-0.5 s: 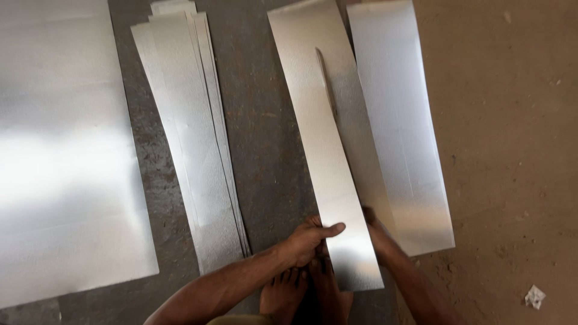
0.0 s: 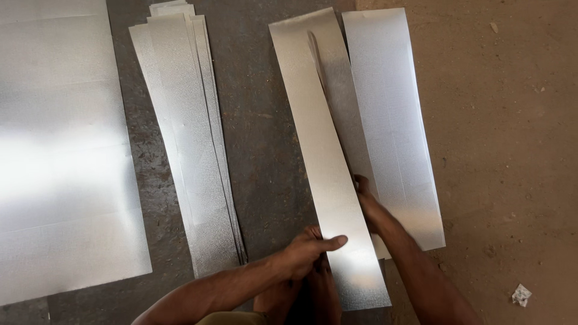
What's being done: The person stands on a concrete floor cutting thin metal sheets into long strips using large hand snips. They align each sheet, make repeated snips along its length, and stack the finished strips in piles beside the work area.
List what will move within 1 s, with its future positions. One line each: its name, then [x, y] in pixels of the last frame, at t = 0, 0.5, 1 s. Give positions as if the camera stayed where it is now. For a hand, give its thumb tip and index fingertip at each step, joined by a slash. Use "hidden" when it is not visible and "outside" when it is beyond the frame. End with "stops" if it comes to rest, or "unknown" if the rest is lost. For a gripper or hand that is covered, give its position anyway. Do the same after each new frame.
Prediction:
long shiny metal strip: [327, 167] [324, 165] [267, 133]
narrow metal strip: [351, 137] [351, 137] [345, 150]
long metal cutting tool: [335, 117] [330, 111] [319, 124]
left hand: [342, 234]/[343, 240] [343, 243]/[345, 243] [263, 216]/[258, 212]
right hand: [349, 193]/[351, 191] [339, 177]/[339, 178] [324, 190]/[339, 189]

